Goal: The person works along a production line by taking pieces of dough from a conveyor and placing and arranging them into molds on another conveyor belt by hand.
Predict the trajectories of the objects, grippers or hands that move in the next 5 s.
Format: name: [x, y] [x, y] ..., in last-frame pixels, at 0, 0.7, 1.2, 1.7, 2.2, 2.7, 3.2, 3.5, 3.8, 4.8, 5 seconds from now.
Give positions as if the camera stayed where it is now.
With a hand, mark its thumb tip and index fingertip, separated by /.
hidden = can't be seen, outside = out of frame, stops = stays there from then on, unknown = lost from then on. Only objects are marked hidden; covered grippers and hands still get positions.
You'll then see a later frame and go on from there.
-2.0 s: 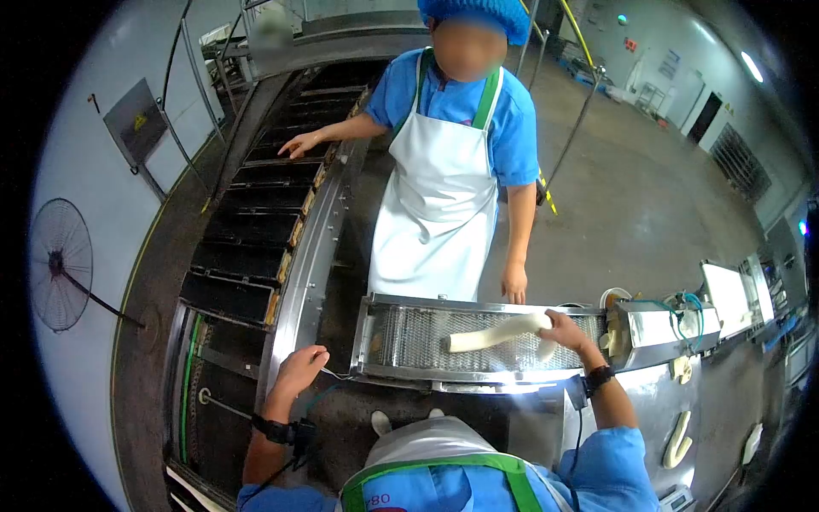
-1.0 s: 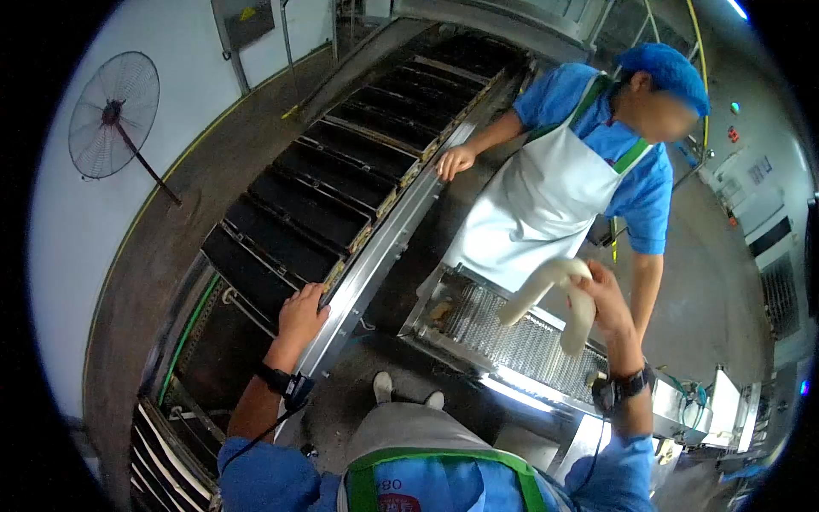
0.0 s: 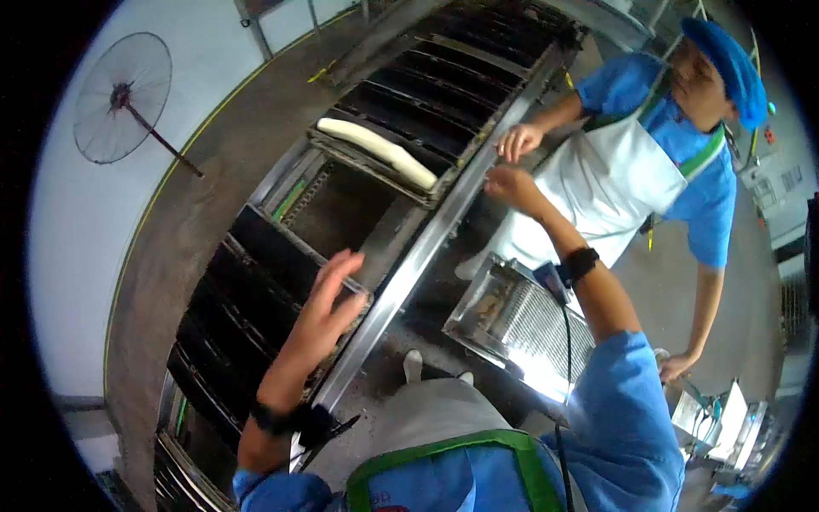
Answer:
long white dough log: hidden [669, 401] [637, 400] [591, 414] [550, 337] [309, 160] stops
black multi-slot mold tray: [412, 118] [414, 143] [368, 118] [307, 146] [254, 172] [260, 165] [310, 130] [399, 147] [500, 223] [346, 151] [413, 160]
left hand: [359, 299]/[359, 265] [381, 236]/[388, 206] [333, 201]/[333, 205] [292, 240]/[289, 220] [249, 228]/[231, 238] [255, 217]/[244, 226] [286, 200]/[280, 207] [356, 277]/[346, 278] [443, 342]/[441, 319] [306, 277]/[296, 295] [371, 290]/[362, 299]
right hand: [487, 187]/[489, 174] [617, 385]/[619, 382] [644, 390]/[648, 402] [603, 417]/[599, 415] [446, 397]/[474, 365] [250, 172]/[252, 161] [387, 244]/[388, 239] [605, 401]/[602, 387] [730, 465]/[741, 452] [640, 475]/[648, 461] [658, 449]/[669, 433]

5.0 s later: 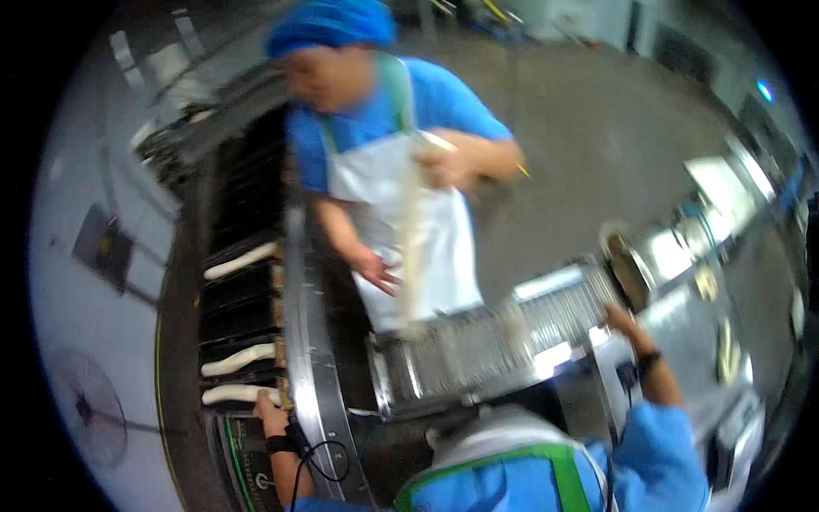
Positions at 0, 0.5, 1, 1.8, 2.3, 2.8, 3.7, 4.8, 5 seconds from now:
long white dough log: hidden hidden [628, 267] [565, 350] [241, 484] [241, 496] outside outside outside
black multi-slot mold tray: [239, 324] [310, 327] [258, 351] [256, 435] [254, 472] [245, 499] outside outside outside
black multi-slot mold tray: hidden hidden hidden [259, 305] [259, 305] [259, 305] [259, 305] [240, 439] [247, 449]
left hand: [266, 393]/[271, 402] [349, 411]/[335, 396] [292, 430]/[289, 438] [309, 504]/[283, 502] outside outside outside [270, 394]/[261, 390] [275, 412]/[268, 408]
right hand: [599, 323]/[598, 302] [646, 286]/[644, 284] [621, 272]/[624, 272] [578, 348]/[577, 341] [281, 473]/[273, 453] [294, 480]/[288, 476] [339, 455]/[339, 448] [483, 379]/[482, 378] [486, 387]/[484, 386]

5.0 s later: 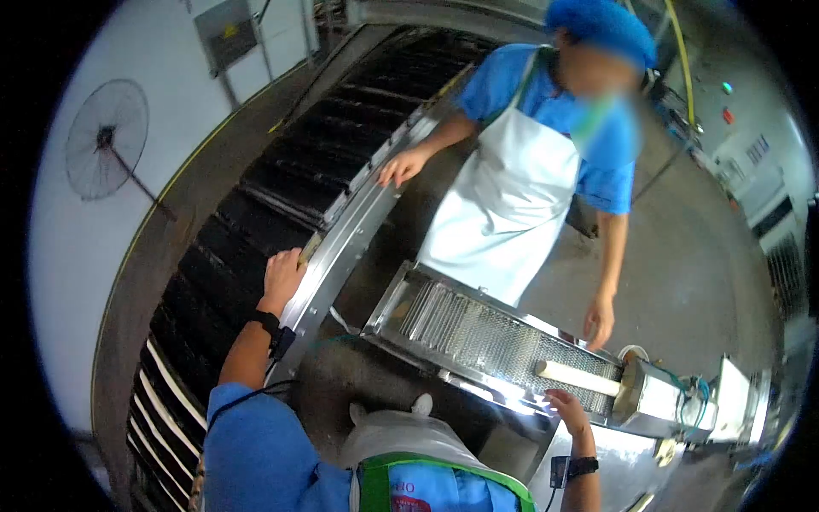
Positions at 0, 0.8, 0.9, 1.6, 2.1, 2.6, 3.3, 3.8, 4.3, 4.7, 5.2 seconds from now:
long white dough log: hidden hidden hidden [613, 365] [593, 381] [616, 366] [250, 247] [252, 214] [263, 207] stops
black multi-slot mold tray: [230, 282] [179, 295] [179, 295] [179, 295] [179, 295] [179, 295] [179, 295] hidden hidden hidden hidden
black multi-slot mold tray: [326, 141] [307, 151] [315, 151] [328, 150] [303, 169] [289, 195] [264, 202] [297, 147] [297, 155] [325, 147] [329, 160]
left hand: [303, 263]/[298, 253] [277, 210]/[279, 217] [279, 222]/[278, 209] [281, 227]/[282, 199] [275, 245]/[273, 236] [279, 253]/[276, 255] [274, 265]/[269, 266] [272, 241]/[259, 243] [294, 229]/[264, 238] [298, 216]/[289, 210] [288, 224]/[282, 221]
right hand: [552, 397]/[546, 393] [530, 366]/[528, 363] [532, 362]/[530, 360] [590, 375]/[588, 378] [584, 377]/[585, 378] [634, 382]/[627, 371] [276, 256]/[281, 249] [280, 248]/[279, 239] [470, 312]/[468, 296] [579, 366]/[578, 363] [590, 375]/[589, 374]

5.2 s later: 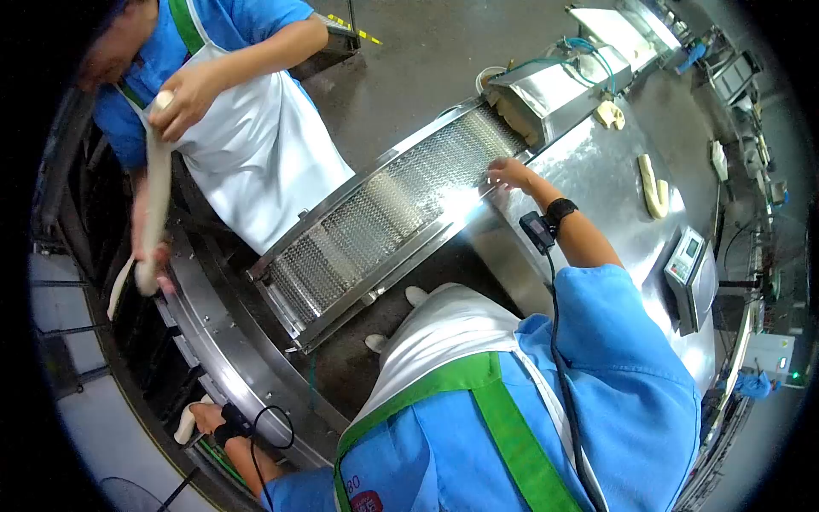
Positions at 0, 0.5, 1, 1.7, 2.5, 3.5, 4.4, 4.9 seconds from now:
long white dough log: hidden hidden [511, 129] [518, 161] [215, 325] [190, 440] stops
black multi-slot mold tray: [151, 358] [154, 355] [159, 362] [187, 401] [208, 423] [184, 381] [190, 400] [206, 422]
left hand: [206, 408]/[203, 411] [208, 409]/[202, 415] [215, 419]/[207, 425] [242, 457]/[248, 463] [263, 457]/[270, 478] [246, 441]/[255, 458] [247, 462]/[260, 472] [278, 481]/[285, 494]
right hand: [489, 174]/[488, 174] [496, 170]/[496, 170] [500, 165]/[505, 169] [510, 161]/[521, 158] [247, 323]/[240, 262] [314, 275]/[318, 274] [487, 158]/[512, 159] [499, 157]/[496, 158]

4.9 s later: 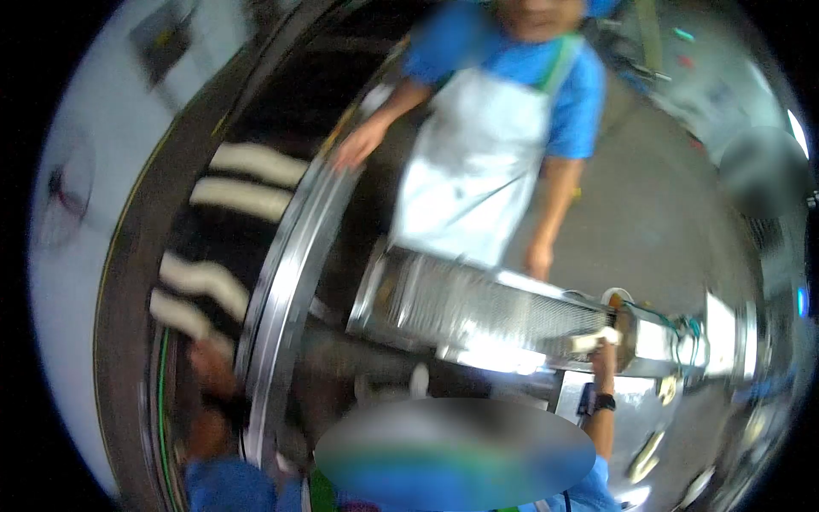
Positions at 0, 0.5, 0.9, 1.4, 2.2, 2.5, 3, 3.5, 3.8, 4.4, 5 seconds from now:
long white dough log: [595, 339] [464, 286] [207, 328] [195, 350] hidden hidden [171, 507] [171, 507] [171, 507] hidden hidden
long white dough log: hidden hidden hidden hidden hidden hidden hidden hidden hidden [618, 330] [601, 349]
black multi-slot mold tray: [224, 237] [228, 291] [210, 338] [192, 361] [171, 506] [171, 506] [171, 506] [171, 506] [171, 506] hidden hidden
black multi-slot mold tray: [319, 86] [319, 86] [319, 86] [319, 86] [319, 86] [319, 86] [204, 248] [183, 306] [134, 458] stops
black multi-slot mold tray: hidden hidden hidden hidden [312, 74] [312, 74] [312, 74] [312, 74] [252, 162] [270, 145] [261, 156]
left hand: [208, 336]/[197, 347] [216, 374]/[199, 384] [223, 423]/[207, 409] [244, 371]/[244, 360] [210, 288]/[209, 281] [210, 289]/[211, 281] [251, 326]/[249, 311] [265, 271]/[253, 250] [231, 205]/[234, 212] [235, 210]/[240, 199] [236, 259]/[232, 226]
right hand: [607, 340]/[603, 338] [537, 315]/[533, 281] [236, 310]/[238, 296] [422, 322]/[415, 316] [273, 327]/[282, 311] [309, 384]/[313, 355] [540, 350]/[538, 317] [574, 374]/[577, 359] [575, 373]/[577, 361] [571, 352]/[574, 348] [599, 334]/[595, 347]

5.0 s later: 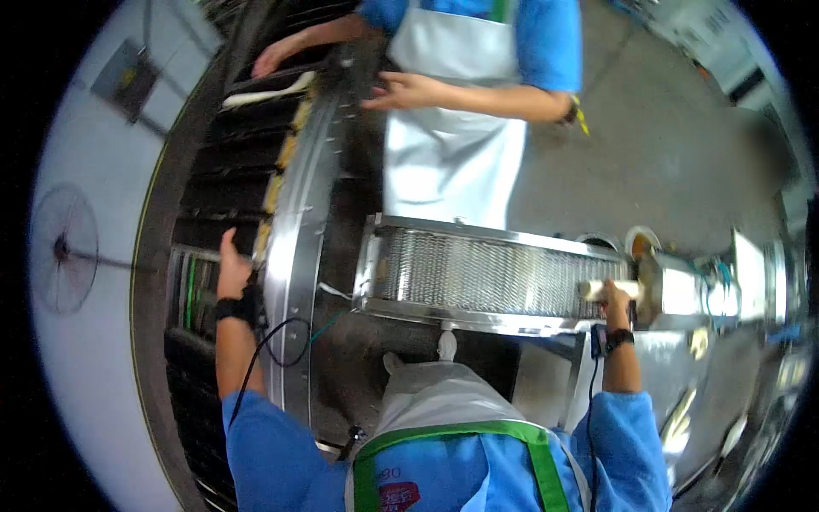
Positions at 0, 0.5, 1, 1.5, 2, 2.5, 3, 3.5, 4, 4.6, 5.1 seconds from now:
long white dough log: [610, 291] [634, 290] [245, 228] [227, 221] stops
long white dough log: hidden hidden hidden hidden hidden hidden hidden hidden hidden [626, 286] [616, 301]
black multi-slot mold tray: [241, 166] [232, 209] [218, 232] [224, 215] [245, 156] [252, 143] [253, 141] [254, 142] [260, 140] [245, 163] [235, 188]
left hand: [244, 260]/[234, 232] [253, 252]/[247, 264] [256, 274]/[256, 288] [261, 267]/[267, 267] [246, 239]/[244, 255] [230, 234]/[229, 251] [222, 240]/[226, 256] [222, 240]/[229, 258] [241, 224]/[238, 230] [225, 257]/[227, 270] [232, 278]/[234, 284]
right hand: [607, 275]/[605, 289] [654, 298]/[639, 292] [268, 238]/[263, 223] [295, 252]/[290, 248] [475, 258]/[476, 254] [575, 273]/[576, 272] [606, 298]/[607, 302] [611, 291]/[614, 293] [605, 272]/[615, 271] [619, 279]/[624, 287] [612, 299]/[613, 292]

